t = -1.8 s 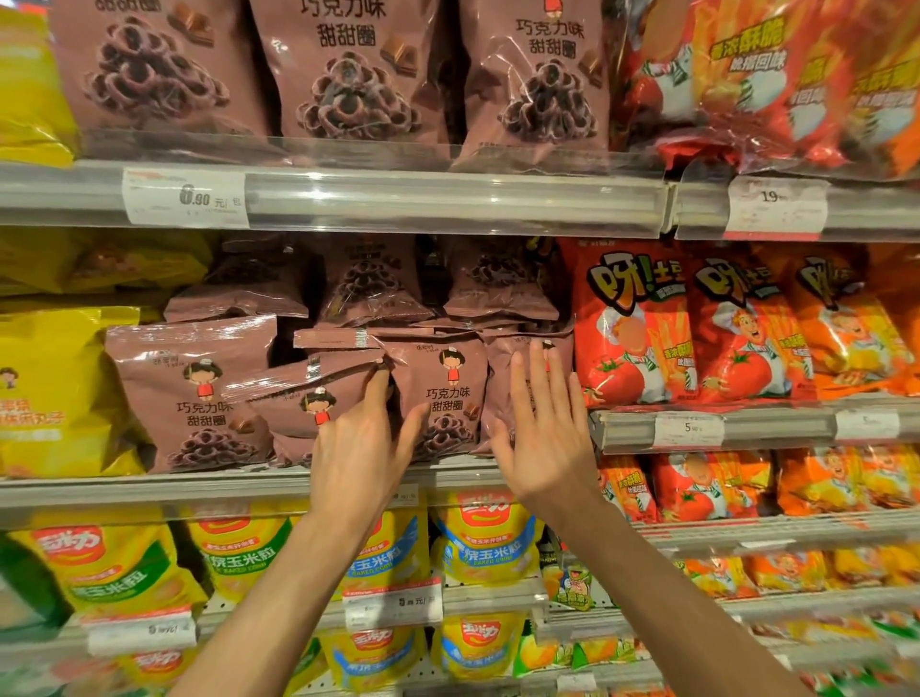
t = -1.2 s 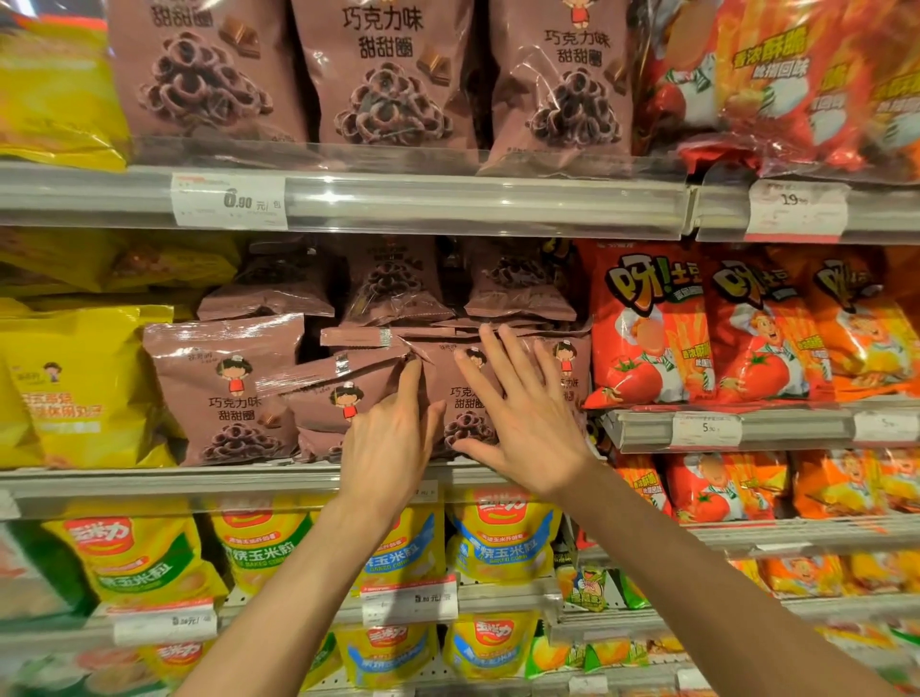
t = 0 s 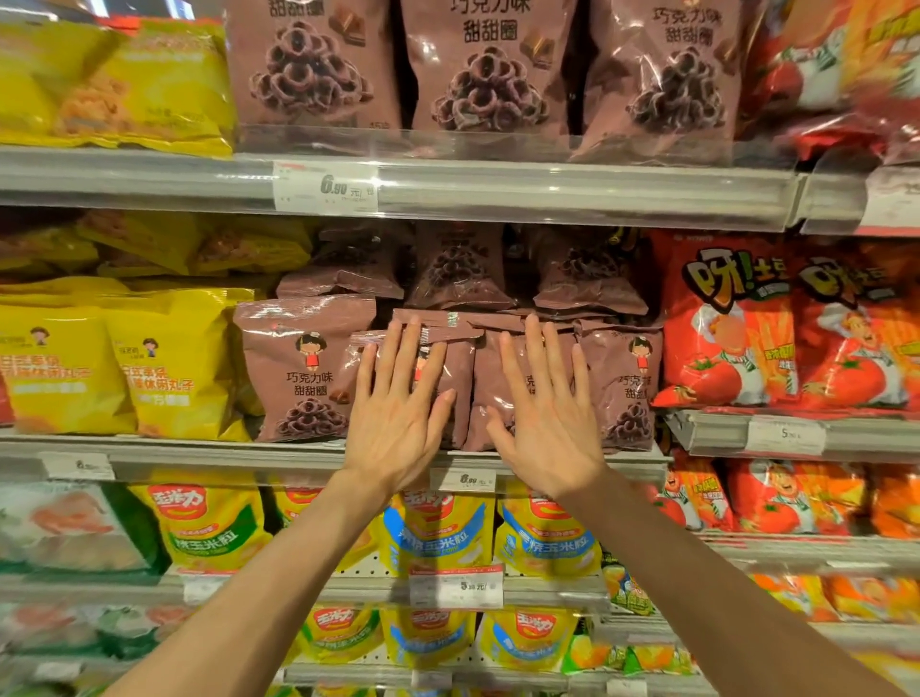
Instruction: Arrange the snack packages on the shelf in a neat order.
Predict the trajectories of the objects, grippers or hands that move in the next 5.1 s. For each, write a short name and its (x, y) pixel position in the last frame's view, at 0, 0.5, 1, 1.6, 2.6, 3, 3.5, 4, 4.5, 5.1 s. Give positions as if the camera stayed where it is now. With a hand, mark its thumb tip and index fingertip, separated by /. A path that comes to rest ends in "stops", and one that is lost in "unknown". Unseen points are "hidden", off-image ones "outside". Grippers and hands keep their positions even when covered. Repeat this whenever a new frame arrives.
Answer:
yellow snack bag: (175, 365) (175, 365) (175, 365) (175, 365) (186, 360) (189, 364) (198, 362) (202, 363) (186, 362) (184, 364)
left hand: (444, 390)/(434, 338) (459, 390)/(446, 337) (440, 414)/(429, 362) (241, 526)/(261, 478) (209, 372)/(203, 314) (199, 368)/(206, 315) (62, 377)/(42, 324) (87, 383)/(69, 325) outside outside
right hand: (491, 403)/(513, 334) (570, 403)/(599, 346) (547, 425)/(589, 366) (326, 564)/(392, 534) (265, 377)/(303, 310) (262, 373)/(302, 310) (164, 389)/(190, 326) (155, 390)/(187, 328) (116, 398)/(155, 336) (39, 396)/(82, 332)

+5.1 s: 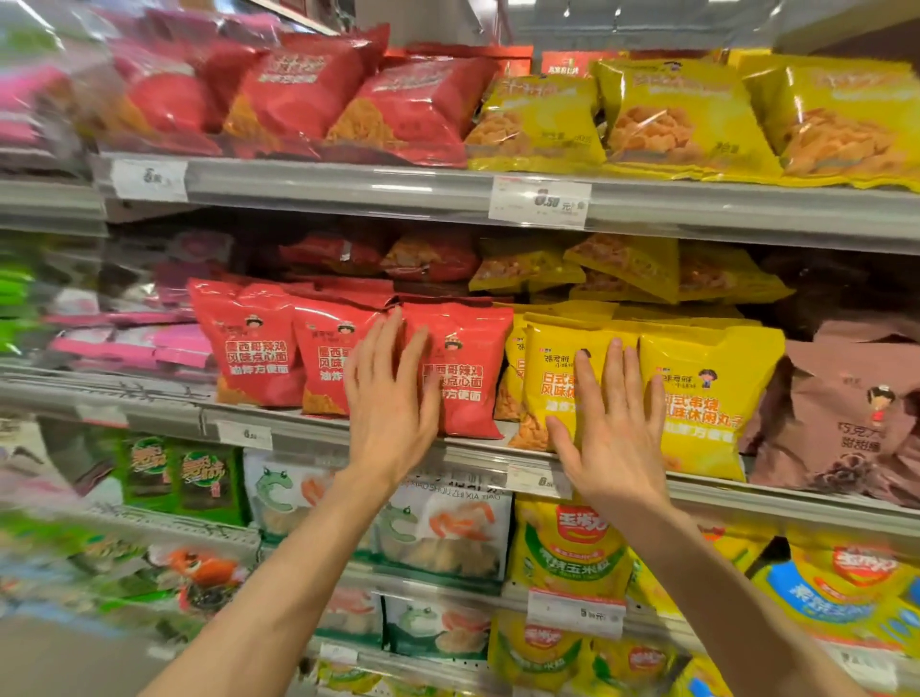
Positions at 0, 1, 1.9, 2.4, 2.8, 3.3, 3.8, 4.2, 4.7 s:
left hand: (430, 369)/(416, 326) (480, 400)/(475, 355) (687, 435)/(699, 376) (700, 438)/(705, 387) (833, 456)/(818, 413) outside outside outside outside
right hand: (556, 414)/(590, 354) (619, 420)/(671, 372) (790, 476)/(827, 420) (855, 477)/(898, 421) outside outside outside outside outside

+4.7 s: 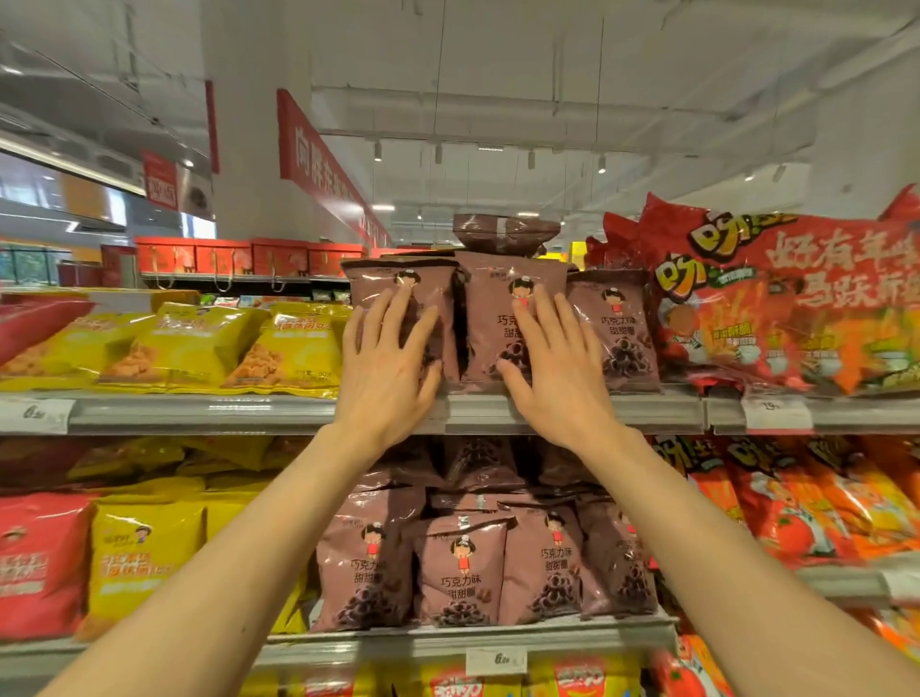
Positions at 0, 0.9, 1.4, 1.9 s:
left hand: (435, 362)/(429, 306) (464, 385)/(461, 337) (229, 371)/(232, 339) (179, 356)/(195, 320)
right hand: (506, 357)/(524, 295) (513, 383)/(519, 324) (343, 375)/(368, 337) (248, 356)/(279, 330)

